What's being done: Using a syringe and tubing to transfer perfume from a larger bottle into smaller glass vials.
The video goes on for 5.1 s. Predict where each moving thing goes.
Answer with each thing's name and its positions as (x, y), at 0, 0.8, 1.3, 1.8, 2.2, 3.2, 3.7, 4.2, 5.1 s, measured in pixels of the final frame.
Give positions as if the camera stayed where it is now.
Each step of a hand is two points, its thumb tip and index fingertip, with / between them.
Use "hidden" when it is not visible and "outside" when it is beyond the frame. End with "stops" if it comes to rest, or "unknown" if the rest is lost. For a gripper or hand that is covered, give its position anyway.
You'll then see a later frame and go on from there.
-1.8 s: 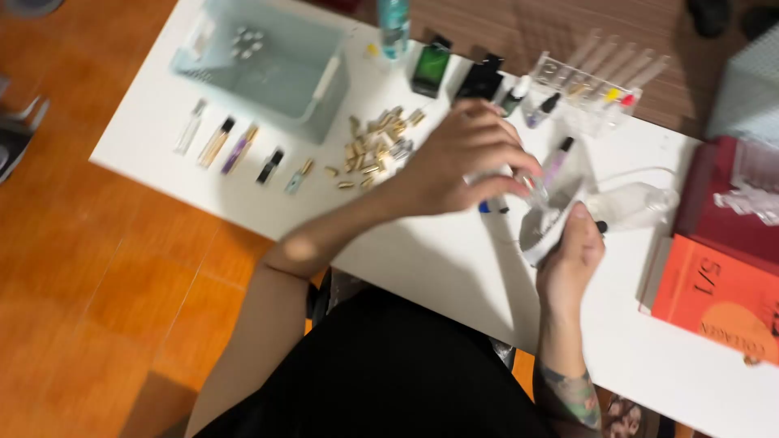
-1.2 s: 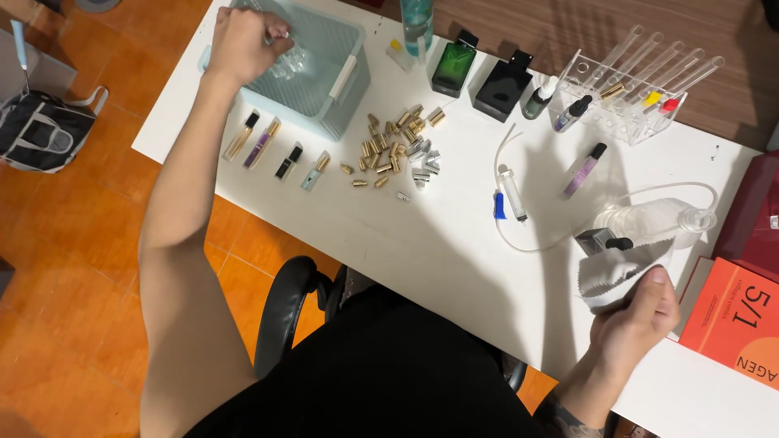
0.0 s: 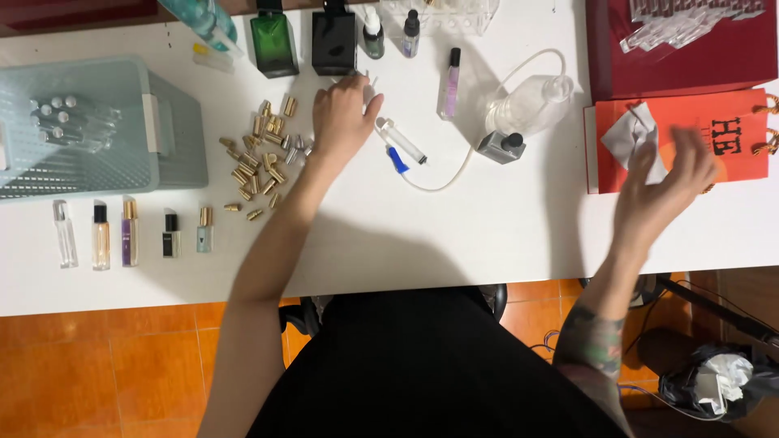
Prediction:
plastic syringe: (403, 141) (453, 65) (451, 75) (431, 90) (423, 89) (433, 89) (539, 40) (584, 49) (414, 110)
clear tubing with blue clamp: (397, 161) (277, 209) (224, 103) (223, 117) (192, 132) (203, 94) (309, 77) (346, 76) (197, 122)
white wiping cloth: (633, 140) (647, 151) stops
left hand: (379, 96)/(370, 90) (364, 87)/(362, 73) (347, 82)/(347, 63) (356, 86)/(354, 74) (338, 73)/(335, 67) (340, 72)/(336, 54) (362, 74)/(382, 85) (374, 120)/(353, 61) (371, 63)/(424, 81)
right hand: (649, 146)/(668, 130) (427, 94)/(435, 71) (439, 95)/(443, 63) (413, 107)/(419, 73) (409, 97)/(418, 72) (418, 101)/(428, 74) (519, 35)/(544, 13) (570, 42)/(596, 14) (431, 144)/(437, 151)

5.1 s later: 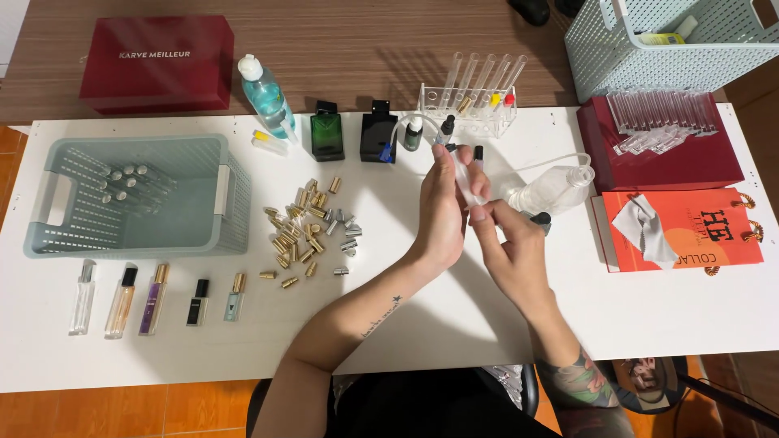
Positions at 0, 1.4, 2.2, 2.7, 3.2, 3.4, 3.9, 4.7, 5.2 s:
plastic syringe: (465, 183) (471, 208) (512, 140) (605, 88) (583, 109) (578, 114) (571, 137) (571, 152) (448, 205)
clear tubing with blue clamp: (387, 151) (403, 145) (421, 136) (470, 218) (449, 215) (447, 214) (477, 185) (443, 230) (400, 181)
left hand: (435, 147)/(472, 162) (429, 133)/(459, 155) (441, 133)/(471, 119) (473, 168)/(514, 173) (470, 164)/(471, 161) (468, 167)/(471, 168) (469, 182)/(472, 182) (402, 146)/(415, 159) (242, 103)/(279, 87)
right hand: (477, 211)/(477, 219) (483, 250)/(486, 253) (560, 176)/(596, 152) (621, 79)/(590, 68) (675, 89)/(586, 139) (661, 91)/(583, 145) (650, 112)/(576, 161) (553, 176)/(516, 161) (438, 220)/(424, 206)

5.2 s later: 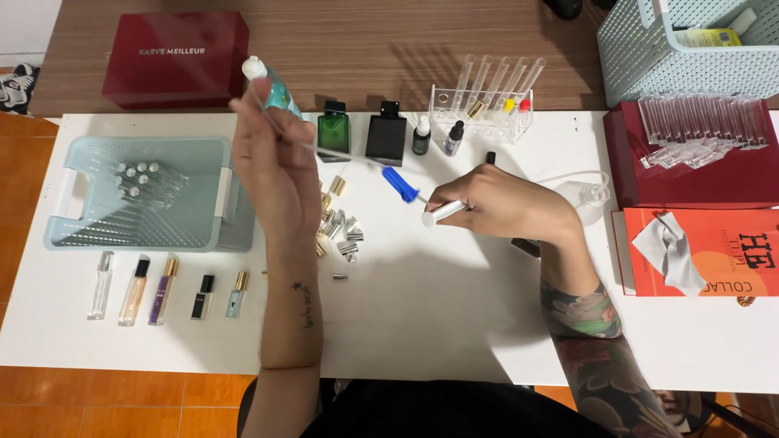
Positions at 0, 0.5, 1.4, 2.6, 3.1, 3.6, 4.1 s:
plastic syringe: (453, 208) (474, 199) (471, 178) (676, 129) (676, 135) hidden hidden
clear tubing with blue clamp: (399, 185) (412, 161) (430, 177) (434, 229) (438, 236) (442, 235) (435, 241)
left hand: (239, 107)/(276, 90) (406, 154)/(412, 125) (423, 170)/(429, 164) (427, 217)/(421, 189) (433, 220)/(424, 209) (460, 252)/(438, 212) (439, 229)/(447, 193)
right hand: (440, 223)/(428, 208) (466, 212)/(439, 198) (431, 188)/(445, 186) (762, 100)/(684, 161) (751, 102)/(684, 164) (718, 146)/(724, 154) (700, 165)/(711, 160)

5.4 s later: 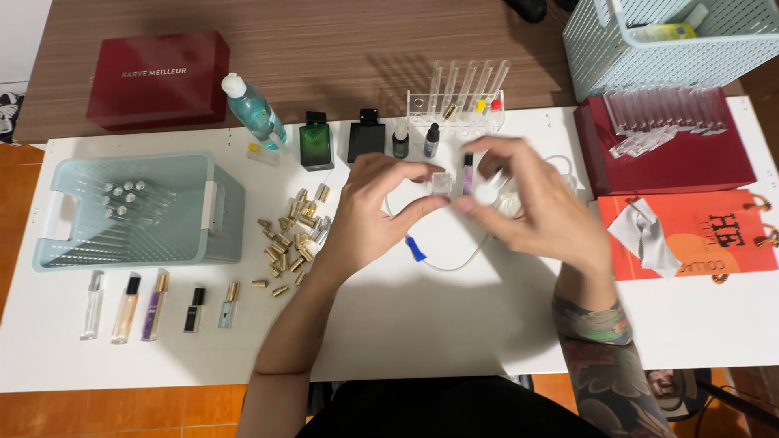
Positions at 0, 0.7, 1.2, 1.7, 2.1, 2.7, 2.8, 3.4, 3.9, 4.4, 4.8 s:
plastic syringe: hidden (553, 119) (551, 108) (531, 116) (520, 124) (501, 143) (498, 146) (500, 141) (630, 107) (626, 120) (621, 128)
open clear glass vial: (441, 184) (429, 166) (447, 155) (452, 160) (456, 163) (454, 161) (454, 161) (450, 165) (425, 196) (422, 218) (422, 218)
left hand: (441, 206)/(433, 174) (441, 200)/(427, 171) (447, 200)/(436, 172) (454, 209)/(440, 183) (454, 211)/(440, 185) (453, 210)/(441, 183) (453, 210)/(441, 184) (446, 202)/(435, 177) (420, 216)/(414, 199) (400, 215)/(393, 187) (380, 177)/(373, 176)
right hand: (464, 209)/(472, 155) (541, 133)/(656, 58) (539, 108)/(649, 46) (515, 112)/(610, 56) (503, 118)/(587, 61) (505, 127)/(555, 107) (504, 128)/(549, 109) (507, 130)/(542, 97) (670, 91)/(688, 67) (686, 116)/(638, 93) (693, 113)/(649, 87)

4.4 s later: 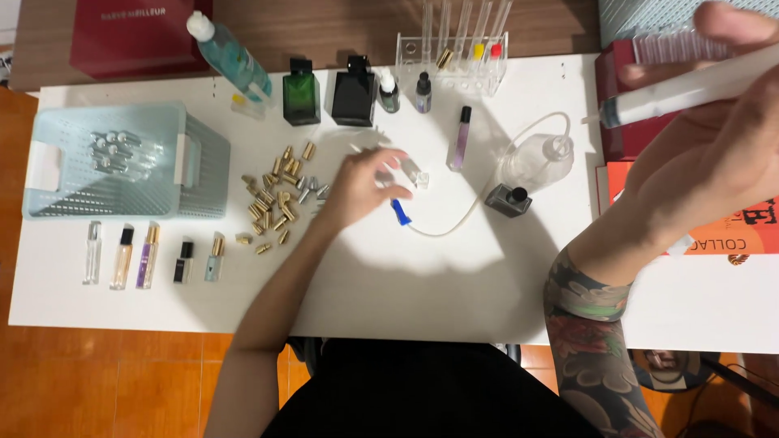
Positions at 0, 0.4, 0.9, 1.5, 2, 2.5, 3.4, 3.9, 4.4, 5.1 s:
plastic syringe: (694, 89) (685, 103) (551, 154) (478, 179) (475, 186) (465, 197) (488, 200) (726, 215) (721, 215) (741, 232)
clear tubing with blue clamp: (400, 213) (398, 234) hidden hidden hidden hidden hidden (398, 272) (418, 270) (426, 243)
left hand: (410, 188)/(403, 157) (389, 145)/(382, 143) (395, 172)/(398, 160) (391, 177)/(393, 166) (393, 171)/(391, 167) (379, 165)/(386, 173) (421, 193)/(419, 184) (441, 201)/(460, 195) (459, 223)/(474, 214) (469, 245)/(470, 204)
right hand: outside/(718, 51) outside/(736, 45) (567, 163)/(638, 132) (454, 193)/(459, 157) (453, 194)/(459, 163) (446, 207)/(452, 178) (468, 212)/(473, 182) (691, 210)/(699, 185) (706, 203)/(720, 186) (736, 224)/(732, 209)

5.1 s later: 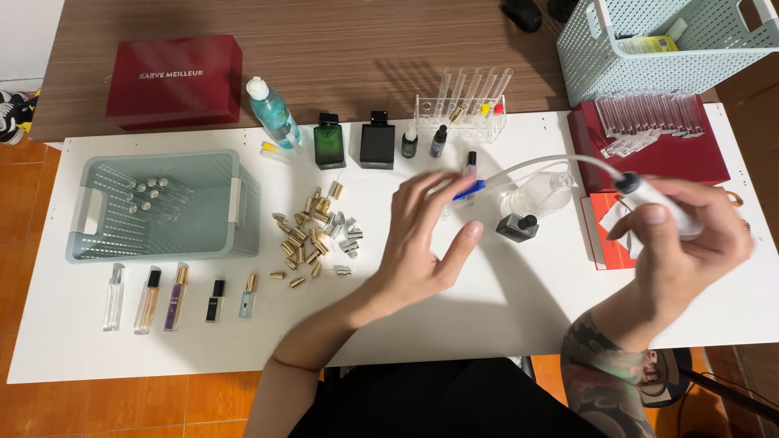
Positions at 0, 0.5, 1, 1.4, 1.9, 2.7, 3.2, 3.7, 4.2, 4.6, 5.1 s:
plastic syringe: (660, 204) (493, 206) (458, 208) (448, 206) (449, 205) (478, 191) (546, 145) (563, 153) (551, 147) (544, 152) (539, 157)
clear tubing with blue clamp: (470, 189) (401, 201) (393, 187) (395, 183) (396, 178) (400, 189) (446, 164) (450, 235) (440, 228) (438, 228) (439, 234)
left hand: (474, 225)/(472, 192) (463, 191)/(495, 191) (432, 177)/(460, 189) (418, 162)/(443, 177) (413, 155)/(439, 172) (428, 155)/(458, 154) (464, 183)/(493, 171) (451, 192)/(456, 177) (460, 196)/(458, 191) (456, 194)/(456, 189) (456, 199)/(457, 196)
right hand: (656, 197)/(652, 191) (510, 219)/(522, 204) (467, 235)/(479, 237) (463, 246)/(473, 243) (468, 257)/(478, 254) (520, 235)/(525, 239) (536, 151)/(514, 134) (618, 145)/(562, 151) (646, 130)/(562, 182) (623, 123)/(559, 179) (604, 120)/(560, 181)

